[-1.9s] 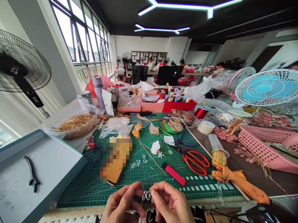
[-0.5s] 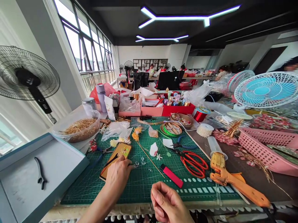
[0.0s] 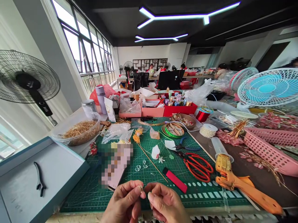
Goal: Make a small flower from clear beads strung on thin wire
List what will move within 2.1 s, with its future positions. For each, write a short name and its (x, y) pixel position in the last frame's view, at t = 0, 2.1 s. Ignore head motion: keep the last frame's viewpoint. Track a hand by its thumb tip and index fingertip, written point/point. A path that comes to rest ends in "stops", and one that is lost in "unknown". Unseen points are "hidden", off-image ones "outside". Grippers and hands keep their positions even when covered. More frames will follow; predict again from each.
left hand: (142, 184)/(144, 192) (150, 214)/(148, 215)
right hand: (151, 194)/(154, 204) (149, 180)/(143, 178)

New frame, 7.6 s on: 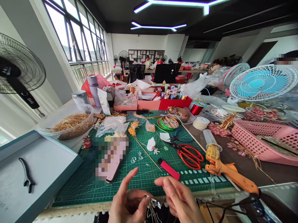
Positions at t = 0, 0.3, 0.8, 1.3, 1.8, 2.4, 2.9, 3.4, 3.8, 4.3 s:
clear bead flower on thin gold wire: (153, 203) (163, 221) outside (154, 210) (147, 197) (148, 195) (146, 197) (148, 203) (153, 206) (154, 207)
left hand: (149, 193)/(136, 171) (161, 208)/(138, 170) (158, 208)/(131, 165) (150, 195)/(128, 164) (143, 187)/(124, 163) (142, 185)/(124, 163) (141, 190)/(127, 166) (141, 196)/(130, 169) (145, 199)/(134, 169) (148, 199)/(132, 167)

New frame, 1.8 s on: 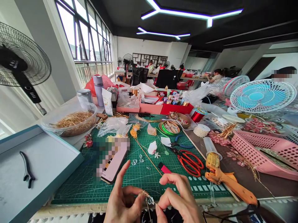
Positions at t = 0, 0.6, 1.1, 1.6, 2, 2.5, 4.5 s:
clear bead flower on thin gold wire: (149, 200) (149, 198) (147, 200) (149, 206) (154, 210) (156, 211) (160, 215)
left hand: (146, 189)/(125, 165) (145, 187)/(126, 164) (142, 192)/(129, 167) (142, 199)/(132, 171) (146, 202)/(136, 171) (149, 203)/(134, 168) (158, 208)/(154, 206)

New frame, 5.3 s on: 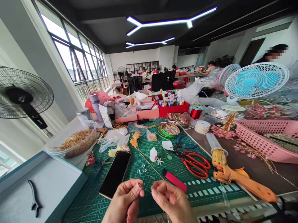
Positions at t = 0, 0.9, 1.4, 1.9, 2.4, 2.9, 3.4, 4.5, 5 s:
clear bead flower on thin gold wire: (141, 188) (140, 196) (144, 193) (147, 203) (151, 216) (152, 205) (152, 198) (151, 200) (150, 199)
left hand: (142, 182)/(142, 191) (141, 192)/(144, 192) (141, 191)/(144, 199) (144, 204)/(145, 210) (153, 209)/(155, 212) (145, 195)/(148, 193) (152, 202)/(146, 205) (150, 201)/(144, 207) (148, 200)/(143, 205)
right hand: (153, 190)/(158, 201) (149, 200)/(158, 209) (143, 200)/(143, 193) (139, 210)/(134, 207) (143, 185)/(148, 194) (153, 203)/(151, 202) (149, 194)/(152, 201) (153, 217)/(152, 219) unknown

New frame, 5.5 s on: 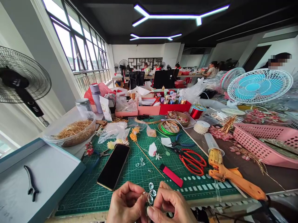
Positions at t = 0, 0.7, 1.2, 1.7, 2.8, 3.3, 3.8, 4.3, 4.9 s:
clear bead flower on thin gold wire: (151, 193) (152, 194) (152, 195) (150, 200) (162, 213) (152, 193) (157, 209) (156, 207) (153, 207)
left hand: (150, 192)/(143, 197) (151, 192)/(144, 197) (151, 193)/(144, 199) (146, 195)/(131, 172) (156, 206)/(137, 170) unknown
right hand: (149, 210)/(159, 217) (151, 211)/(158, 215) (149, 208)/(159, 216) (147, 206)/(154, 199) (148, 186)/(153, 194) (151, 201)/(149, 205) (153, 178)/(152, 187) (157, 199)/(157, 201) (155, 205)/(155, 211)

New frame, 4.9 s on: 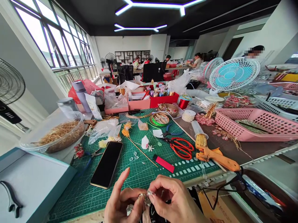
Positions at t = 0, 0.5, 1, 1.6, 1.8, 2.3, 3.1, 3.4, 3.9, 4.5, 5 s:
clear bead flower on thin gold wire: (147, 198) (153, 198) (159, 202) (159, 205) (154, 200) (143, 195) (151, 201) (149, 198) (139, 191) stops
left hand: (141, 194)/(127, 170) (144, 196)/(128, 169) (149, 200)/(131, 171) (149, 201)/(132, 172) (144, 195)/(122, 166) (138, 188)/(112, 163) (142, 194)/(116, 164) (139, 195)/(115, 161) (134, 188)/(112, 162) (135, 187)/(113, 161) (136, 187)/(115, 162)
right hand: (149, 195)/(150, 200) (150, 175)/(144, 184) (135, 185)/(138, 188) (129, 180)/(137, 178) (138, 162)/(140, 167) (143, 189)/(143, 193) (156, 146)/(156, 151) (135, 177)/(140, 184) (151, 190)/(148, 194) (151, 190)/(148, 191) (149, 191)/(145, 195)

